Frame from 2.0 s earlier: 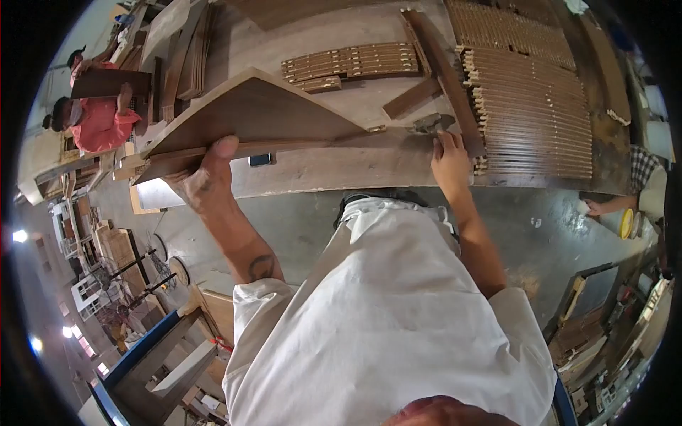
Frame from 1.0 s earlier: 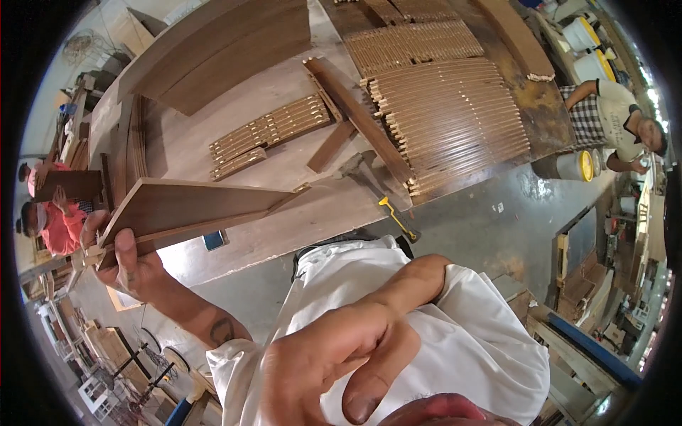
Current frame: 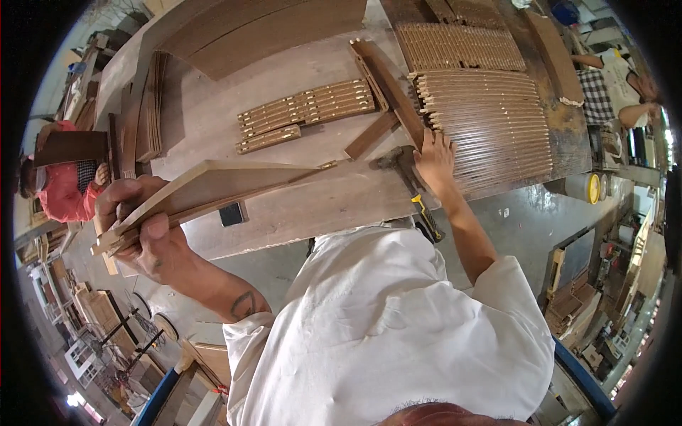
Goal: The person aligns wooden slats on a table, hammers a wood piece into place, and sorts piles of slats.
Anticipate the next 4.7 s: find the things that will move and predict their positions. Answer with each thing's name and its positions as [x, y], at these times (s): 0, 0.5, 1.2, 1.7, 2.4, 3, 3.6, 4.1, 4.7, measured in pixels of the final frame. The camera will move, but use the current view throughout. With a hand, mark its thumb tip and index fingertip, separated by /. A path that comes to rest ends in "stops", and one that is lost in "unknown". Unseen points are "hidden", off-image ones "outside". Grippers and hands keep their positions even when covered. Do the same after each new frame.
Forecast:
brown wooden cabinet door panel: [213, 190] [220, 185] [213, 192] [233, 193] [256, 193] [237, 161] [237, 171] [238, 171] [202, 171]
long wooden stile with dowels: [394, 96] [444, 99] [474, 174] [480, 197] [288, 321] [309, 181] [257, 201] stops
left hand: [155, 218]/[120, 183] [164, 205]/[131, 179] [169, 210]/[135, 184] [156, 225]/[128, 187] [142, 253]/[137, 226] [156, 241]/[153, 208] [144, 242]/[149, 210] [147, 242]/[154, 215] [183, 237]/[166, 208]
right hand: [419, 146]/[427, 126] [531, 126]/[489, 104] [639, 198]/[636, 101] [479, 211]/[445, 166] [291, 404]/[278, 325] [219, 284]/[205, 232] [552, 138]/[531, 126] [553, 137]/[531, 128] [302, 272]/[292, 189]

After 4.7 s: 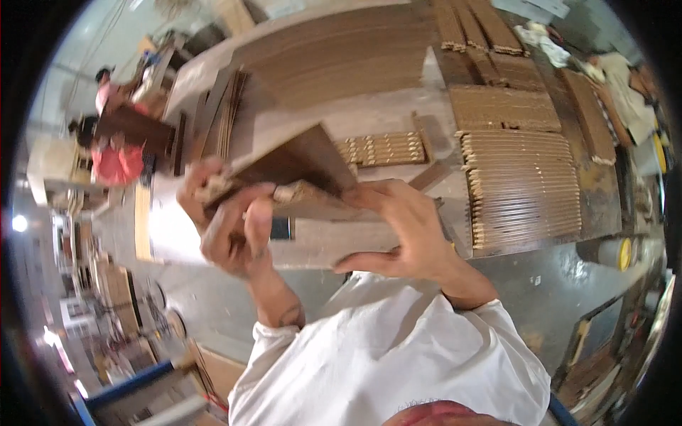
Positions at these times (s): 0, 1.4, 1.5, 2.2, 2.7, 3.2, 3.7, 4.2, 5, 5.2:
brown wooden cabinet door panel: [296, 162] [300, 164] [307, 160] [296, 156] [301, 148] [300, 152] [306, 150] [295, 166] [309, 170] [328, 164]
long wooden stile with dowels: [325, 199] [422, 150] [432, 148] [465, 151] [469, 151] [431, 144] [400, 146] [351, 150] [373, 178] [379, 166]
left hand: [271, 200]/[257, 183] [250, 171]/[217, 149] [260, 166]/[221, 143] [243, 156]/[215, 134] [255, 128]/[233, 111] [257, 134]/[236, 114] [252, 142]/[229, 127] [254, 164]/[221, 150] [295, 163]/[224, 122] [393, 190]/[305, 109]
right hand: [345, 267]/[355, 193] [468, 79]/[461, 79] [469, 90]/[463, 89] [549, 98]/[544, 96] [555, 96]/[551, 99] [477, 77]/[469, 78] [400, 97]/[399, 88] [317, 170]/[331, 120] [353, 193]/[385, 157] [362, 187]/[390, 148]

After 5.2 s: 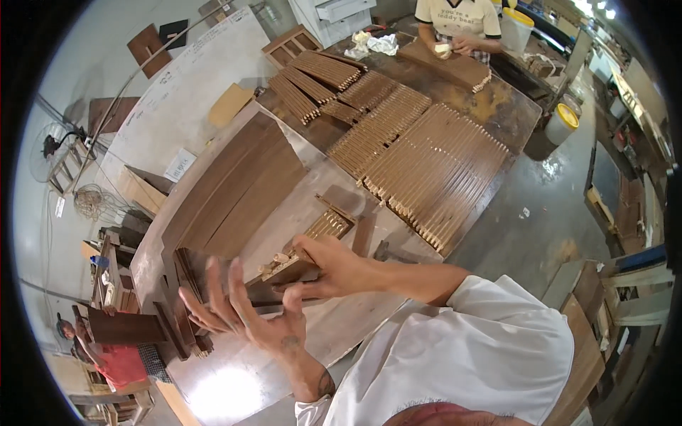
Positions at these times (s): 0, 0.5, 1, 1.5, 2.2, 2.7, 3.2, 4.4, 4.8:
brown wooden cabinet door panel: [259, 293] [271, 286] [278, 275] [280, 268] [276, 287] [270, 290] [272, 292] [276, 295] [275, 311]
long wooden stile with dowels: [290, 272] [289, 279] [298, 274] [312, 258] [298, 269] [301, 278] [304, 275] [303, 283] [312, 301]
hammer with yellow and black handle: [407, 261] [407, 261] [396, 258] [390, 255] [375, 168] [360, 142] [376, 42] [276, 250] [274, 253]
left hand: [301, 284]/[217, 275] [318, 259]/[246, 268] [310, 249]/[251, 261] [310, 252]/[239, 258] [319, 253]/[253, 261] [325, 259]/[260, 263] [325, 257]/[260, 263] [322, 263]/[252, 270] [245, 312]/[205, 279]
right hand: [290, 292]/[288, 255] [307, 298]/[304, 272] [368, 256]/[366, 239] [379, 264]/[378, 239] [358, 194]/[347, 185] [335, 197]/[314, 165] [347, 153]/[356, 143] [280, 266]/[262, 232] [292, 265]/[277, 240]

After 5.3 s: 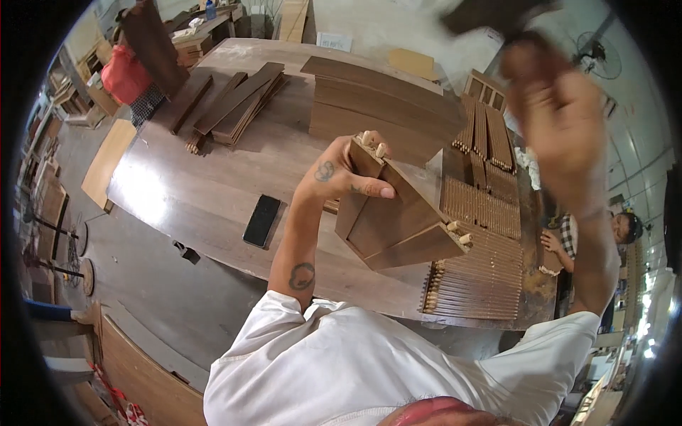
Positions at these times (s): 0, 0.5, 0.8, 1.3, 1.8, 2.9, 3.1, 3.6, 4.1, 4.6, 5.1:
brown wooden cabinet door panel: [392, 216] [397, 214] [400, 212] [404, 210] [397, 213] [435, 187] [443, 201] [455, 205] [495, 230] [499, 245] [469, 209]
long wooden stile with dowels: [416, 249] [421, 248] [422, 245] [426, 244] [425, 243] [462, 214] [472, 231] [488, 233] [516, 255] [515, 271] [496, 240]
hammer with yellow and black handle: [524, 59] [417, 114] [432, 94] [451, 94] [536, 134] hidden hidden hidden [459, 325] stops
left hand: [392, 200]/[383, 162] [403, 196]/[395, 159] [407, 190]/[397, 157] [410, 189]/[401, 157] [386, 186]/[381, 153] [426, 201]/[410, 186] [433, 226]/[417, 207] [446, 228]/[433, 209] [395, 200]/[423, 215] [419, 238]/[426, 235] [445, 170]/[435, 137]
right hand: [493, 92]/[487, 99] [440, 133]/[440, 117] [450, 115]/[445, 104] [452, 120]/[454, 114] [475, 128]/[473, 143] [428, 264]/[433, 241] [422, 269]/[431, 251] [436, 272]/[445, 257] [539, 244]/[534, 231] [545, 256]/[543, 242] [488, 244]/[486, 224]

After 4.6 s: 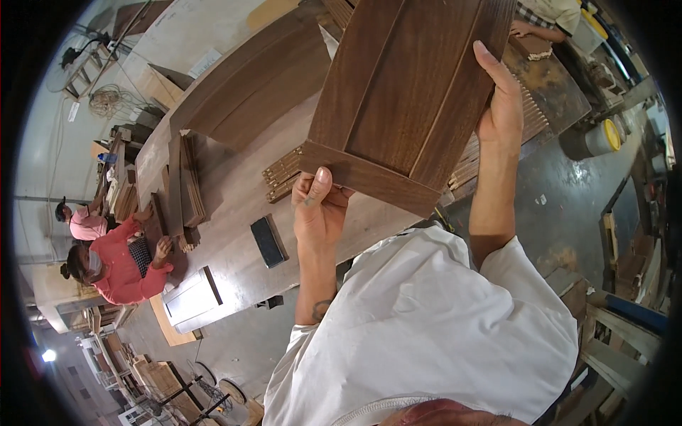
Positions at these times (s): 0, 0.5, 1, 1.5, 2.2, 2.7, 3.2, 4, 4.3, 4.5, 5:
brown wooden cabinet door panel: [410, 91] [334, 98] [288, 165] [270, 195] [293, 179] [291, 181] [283, 180] [288, 188] [278, 160] [248, 138] [261, 114]
long wooden stile with dowels: [464, 96] [401, 90] [329, 150] [314, 171] [322, 166] [329, 166] [323, 166] [325, 181] [319, 141] [275, 110] [253, 70]
hammer with yellow and black handle: [442, 218] [442, 218] [419, 179] [427, 146] [325, 53] outside [439, 103] [425, 182] [422, 195] stops
left hand: [320, 172]/[328, 160] [265, 105]/[247, 86] [277, 195]/[249, 171] [271, 159]/[196, 118] [324, 144]/[276, 146] [321, 152]/[275, 155] [261, 190]/[217, 135] [271, 216]/[250, 201] [277, 194]/[260, 183] [227, 172]/[227, 159] [179, 173]/[189, 155]
right hand: [482, 49]/[469, 36] [393, 104]/[381, 84] [410, 183]/[414, 162] [408, 134]/[410, 137] [352, 27]/[356, 21] [305, 14]/outside [410, 98]/[419, 109] [419, 138]/[408, 120] [600, 282]/[611, 267] [584, 314]/[584, 298] [581, 359]/[588, 337]

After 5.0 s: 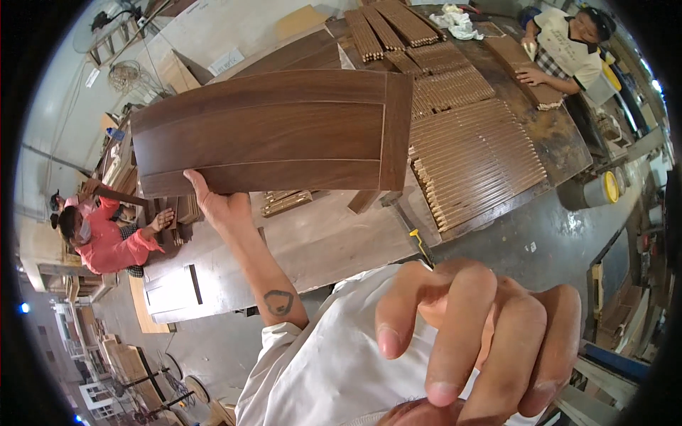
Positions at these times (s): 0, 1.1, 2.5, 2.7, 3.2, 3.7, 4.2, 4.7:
brown wooden cabinet door panel: [272, 131] [262, 149] [310, 165] [305, 182] [223, 228] [223, 231] [237, 214] [246, 220]
long wooden stile with dowels: [272, 87] [274, 101] [295, 117] [283, 144] [260, 210] [253, 213] [268, 202] [279, 208]
short wooden rail: [363, 200] [363, 200] [363, 200] [363, 200] [363, 200] [375, 193] [303, 67] [218, 90]
left hand: [185, 172]/[197, 155] [166, 153]/[180, 137] [322, 216]/[321, 172] [280, 258]/[258, 220] [181, 253]/[165, 233] [206, 246]/[194, 231] [209, 220]/[197, 207] [222, 226]/[211, 216]
right hand: [514, 410]/[521, 393] [413, 171]/[400, 159] [351, 184]/[341, 152] [321, 209]/[322, 172] [292, 239]/[294, 224] [363, 191]/[378, 185] [287, 77]/[260, 50] [175, 96]/[171, 67]

